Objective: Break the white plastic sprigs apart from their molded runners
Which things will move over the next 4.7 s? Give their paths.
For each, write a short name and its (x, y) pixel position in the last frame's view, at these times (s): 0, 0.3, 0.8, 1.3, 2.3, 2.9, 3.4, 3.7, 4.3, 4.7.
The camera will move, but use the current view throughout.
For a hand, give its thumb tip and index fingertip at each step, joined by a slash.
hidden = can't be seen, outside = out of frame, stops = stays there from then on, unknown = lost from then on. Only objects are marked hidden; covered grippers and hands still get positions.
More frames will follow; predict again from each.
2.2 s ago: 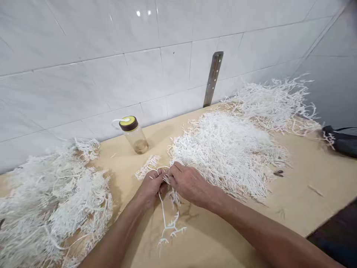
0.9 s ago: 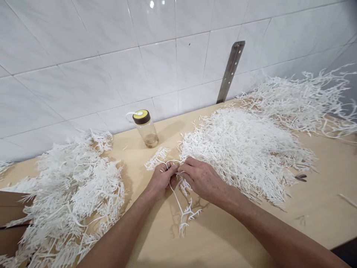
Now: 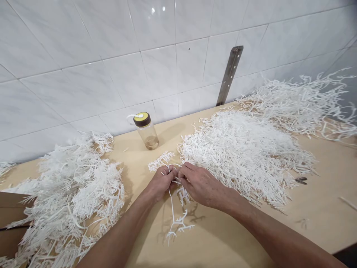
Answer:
left hand: (184, 169)/(177, 178) (181, 165)/(176, 175) (177, 162)/(176, 171) (176, 163)/(175, 172) (180, 165)/(175, 176) (181, 165)/(178, 176) (178, 163)/(175, 172) (177, 162)/(176, 172) (178, 163)/(176, 171) (179, 165)/(176, 173)
right hand: (182, 176)/(182, 181) (179, 181)/(181, 187) (193, 162)/(195, 165) (200, 157)/(200, 161) (181, 175)/(179, 179) (184, 171)/(184, 177) (178, 180)/(179, 188) (187, 170)/(187, 174) (181, 176)/(179, 178) (182, 174)/(181, 178)

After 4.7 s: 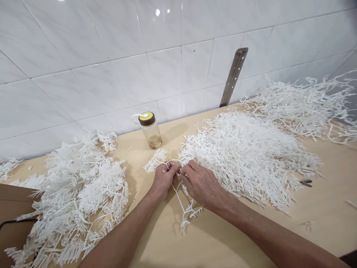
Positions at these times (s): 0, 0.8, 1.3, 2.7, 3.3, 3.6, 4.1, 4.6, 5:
left hand: (183, 164)/(179, 172) (180, 162)/(179, 168) (186, 164)/(183, 165) (179, 161)/(176, 169) (186, 165)/(181, 173) (189, 168)/(183, 175) (186, 167)/(183, 172) (186, 165)/(180, 174) (186, 165)/(180, 175)
right hand: (186, 173)/(184, 177) (204, 156)/(203, 161) (188, 165)/(193, 171) (188, 166)/(191, 169) (190, 168)/(190, 168) (192, 165)/(193, 166) (191, 167)/(192, 168) (193, 165)/(193, 168) (196, 165)/(195, 172)

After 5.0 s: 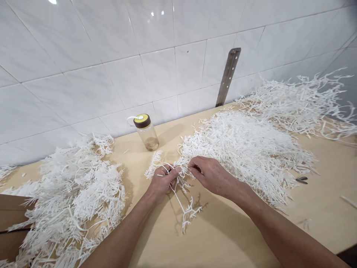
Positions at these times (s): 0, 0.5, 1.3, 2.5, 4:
right hand: (193, 167)/(192, 173) (205, 153)/(205, 154) (186, 165)/(186, 167) (192, 169)/(193, 173) (187, 169)/(188, 173)

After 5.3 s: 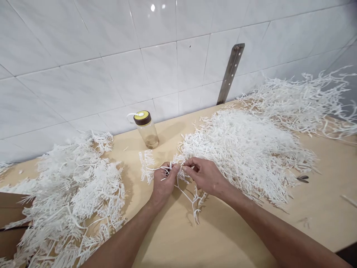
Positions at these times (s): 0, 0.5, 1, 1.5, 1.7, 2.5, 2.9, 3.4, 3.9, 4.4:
left hand: (180, 164)/(177, 173) (184, 168)/(181, 175) (187, 172)/(182, 179) (183, 170)/(179, 179) (183, 169)/(180, 177) (184, 169)/(179, 179) (185, 171)/(179, 180) (184, 166)/(180, 174) stops
right hand: (185, 167)/(184, 169) (188, 167)/(186, 169) (192, 165)/(190, 167) (194, 161)/(191, 162) (187, 168)/(187, 171) (188, 170)/(188, 174) (194, 168)/(191, 170) (201, 157)/(200, 159) (186, 169)/(184, 173) (183, 172)/(187, 178)

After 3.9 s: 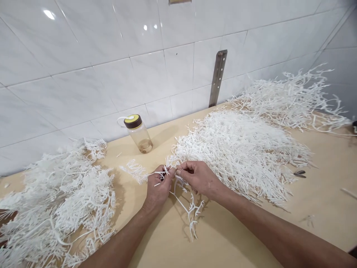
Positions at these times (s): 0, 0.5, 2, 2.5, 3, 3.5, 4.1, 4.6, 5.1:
left hand: (175, 168)/(172, 177) (177, 169)/(174, 175) (174, 167)/(171, 174) (177, 168)/(172, 176) (175, 167)/(172, 175) (178, 170)/(174, 179) (186, 176)/(180, 186) (189, 181)/(183, 189) (189, 183)/(183, 187)
right hand: (177, 171)/(176, 175) (174, 173)/(180, 180) (174, 176)/(174, 181) (175, 179)/(178, 187) (176, 176)/(177, 182) (197, 152)/(199, 155) (181, 173)/(177, 174) (184, 175)/(182, 179) (186, 174)/(185, 178)

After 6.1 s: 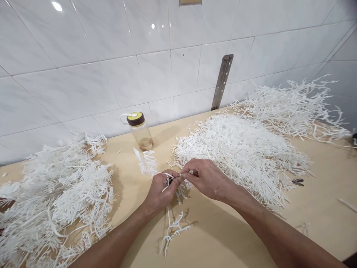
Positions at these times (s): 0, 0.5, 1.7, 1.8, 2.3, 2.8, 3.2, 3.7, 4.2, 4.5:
left hand: (184, 178)/(182, 182) (186, 182)/(181, 186) (182, 177)/(182, 183) (181, 176)/(183, 181) (184, 179)/(180, 189) (176, 171)/(177, 178) (175, 171)/(177, 178) (176, 172)/(177, 178) (177, 172)/(175, 178) (176, 175)/(175, 182)
right hand: (185, 173)/(183, 178) (192, 168)/(188, 172) (187, 174)/(186, 178) (186, 173)/(185, 177) (192, 169)/(189, 172) (185, 169)/(184, 174) (181, 174)/(182, 175) (181, 173)/(181, 179) (181, 173)/(181, 179) (183, 177)/(182, 183)

